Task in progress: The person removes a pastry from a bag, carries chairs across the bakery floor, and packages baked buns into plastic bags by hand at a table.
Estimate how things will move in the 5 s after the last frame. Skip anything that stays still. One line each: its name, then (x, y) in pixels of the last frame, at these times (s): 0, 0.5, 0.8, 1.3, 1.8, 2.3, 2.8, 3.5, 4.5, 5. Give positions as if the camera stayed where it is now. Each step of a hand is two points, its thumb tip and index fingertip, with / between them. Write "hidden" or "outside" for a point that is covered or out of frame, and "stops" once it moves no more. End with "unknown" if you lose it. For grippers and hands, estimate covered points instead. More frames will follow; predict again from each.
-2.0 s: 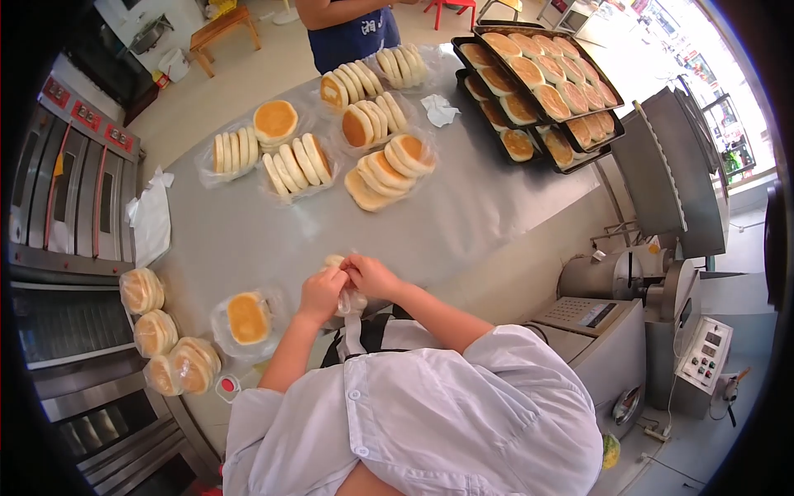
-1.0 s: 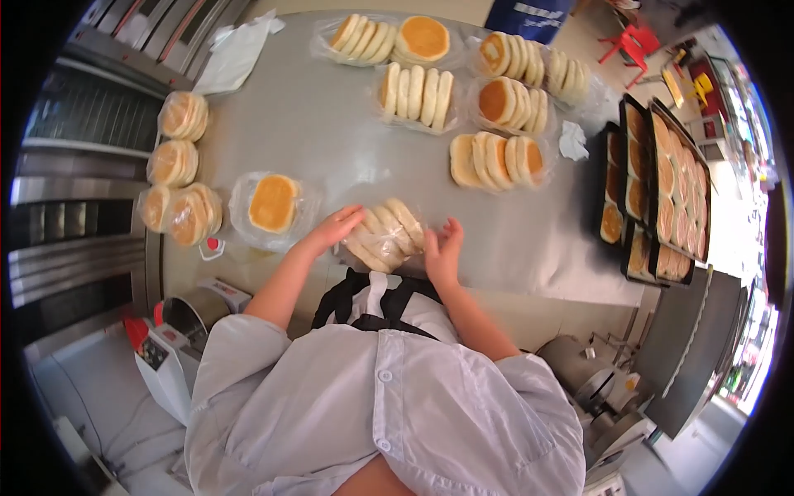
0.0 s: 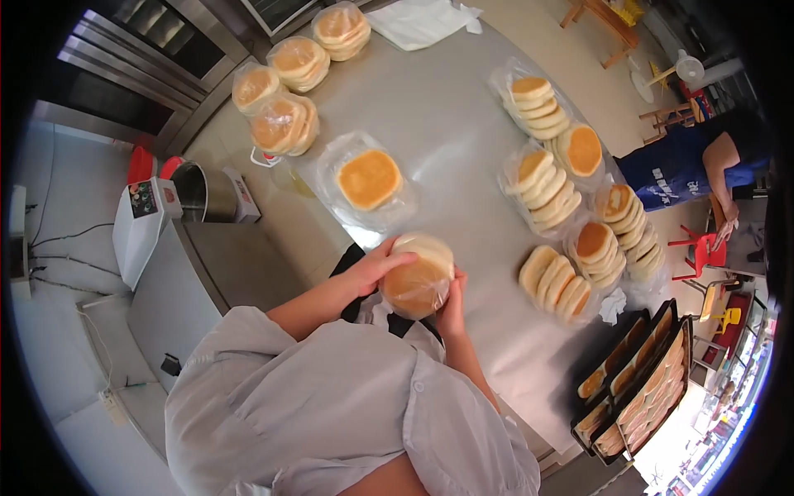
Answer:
clear plastic bag of buns: (417, 275) (336, 94) stops
clear plastic bag of buns: (556, 284) (556, 284) (556, 284) (556, 284) (557, 284) (567, 299) (574, 303) (588, 337) (480, 309) (484, 321)
left hand: (411, 250)/(408, 238) (341, 73)/(346, 75) (337, 66)/(343, 57) (396, 129)/(407, 110) (533, 248)/(525, 255) (568, 285)/(563, 274) (575, 279)/(568, 277) (583, 313)/(580, 312) (495, 315)/(494, 315) (499, 318)/(504, 319)
right hand: (450, 276)/(445, 259) (332, 102)/(353, 107) (320, 114)/(337, 114) (400, 180)/(411, 179) (584, 305)/(590, 316) (575, 319)/(570, 316) (589, 321)/(586, 318) (604, 357)/(609, 347) (508, 334)/(510, 333) (487, 304)/(513, 278)

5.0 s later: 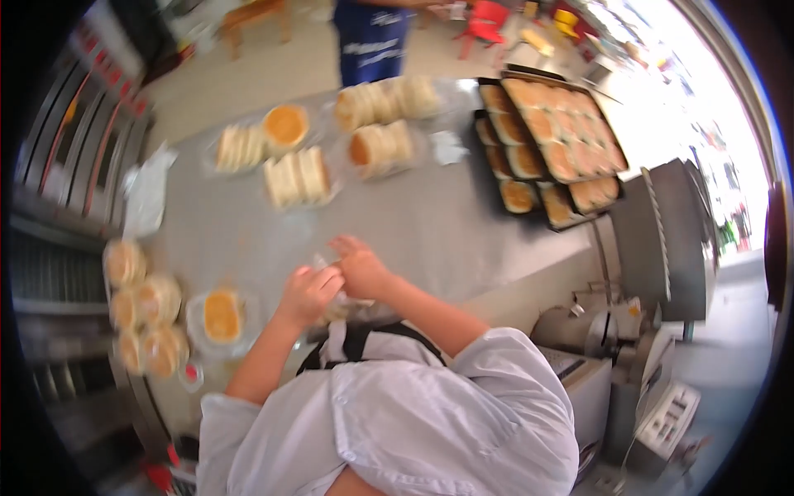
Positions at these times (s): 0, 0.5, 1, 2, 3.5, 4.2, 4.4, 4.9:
clear plastic bag of buns: (344, 295) (360, 299) (355, 292) (351, 300) (347, 301) (347, 303) (347, 298) (329, 297)
left hand: (335, 286)/(336, 282) (346, 266)/(340, 268) (318, 262)/(325, 271) (337, 274)/(331, 274) (347, 276)/(345, 268) (346, 262)/(349, 255) (339, 280)/(334, 265) (343, 277)/(344, 278)
right hand: (343, 282)/(324, 252) (347, 254)/(351, 254) (378, 244)/(380, 254) (350, 272)/(352, 270) (346, 290)/(347, 286) (343, 285)/(345, 282) (344, 286)/(344, 280) (345, 286)/(357, 281)

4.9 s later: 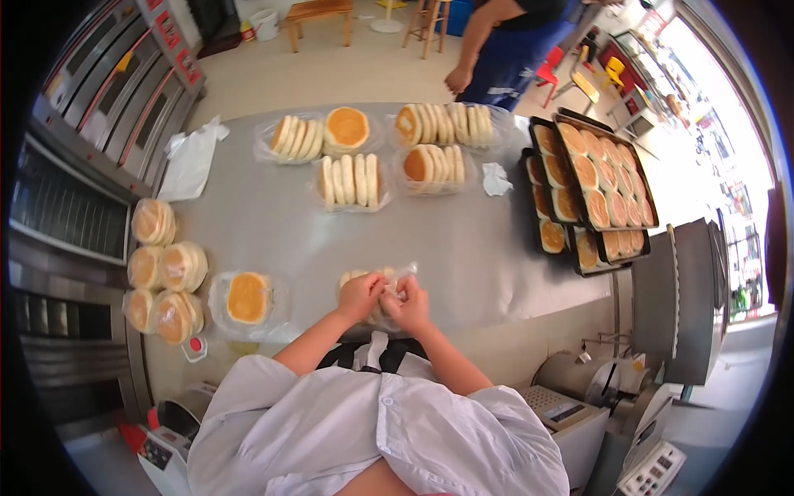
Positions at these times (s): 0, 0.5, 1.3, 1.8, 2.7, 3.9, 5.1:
clear plastic bag of buns: (376, 298) (376, 294) (382, 297) (375, 294) (239, 256) (181, 219) (181, 219)
clear plastic bag of buns: (433, 167) (433, 167) (433, 167) (433, 167) (433, 167) (433, 167) (464, 150)
left hand: (384, 283)/(384, 284) (387, 286)/(388, 286) (387, 286)/(389, 284) (363, 295)/(362, 296) (215, 246)/(228, 242) (303, 213)/(309, 199) (431, 151)/(432, 152)
right hand: (385, 292)/(398, 289) (396, 281)/(403, 266) (395, 282)/(389, 279) (395, 284)/(397, 279) (265, 217)/(258, 220) (399, 223)/(398, 222) (451, 149)/(449, 146)

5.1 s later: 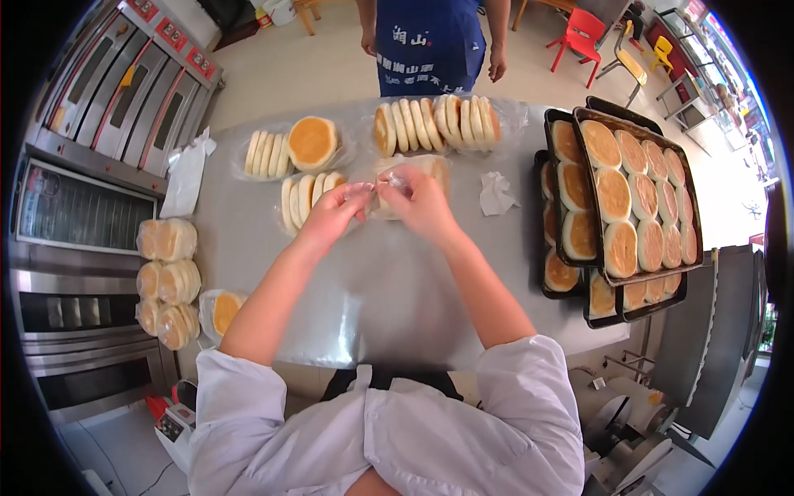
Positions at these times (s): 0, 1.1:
clear plastic bag of buns: (412, 184) (295, 375)
left hand: (361, 192)/(371, 188) (301, 376)/(302, 372)
right hand: (384, 188)/(388, 181) (320, 373)/(321, 372)

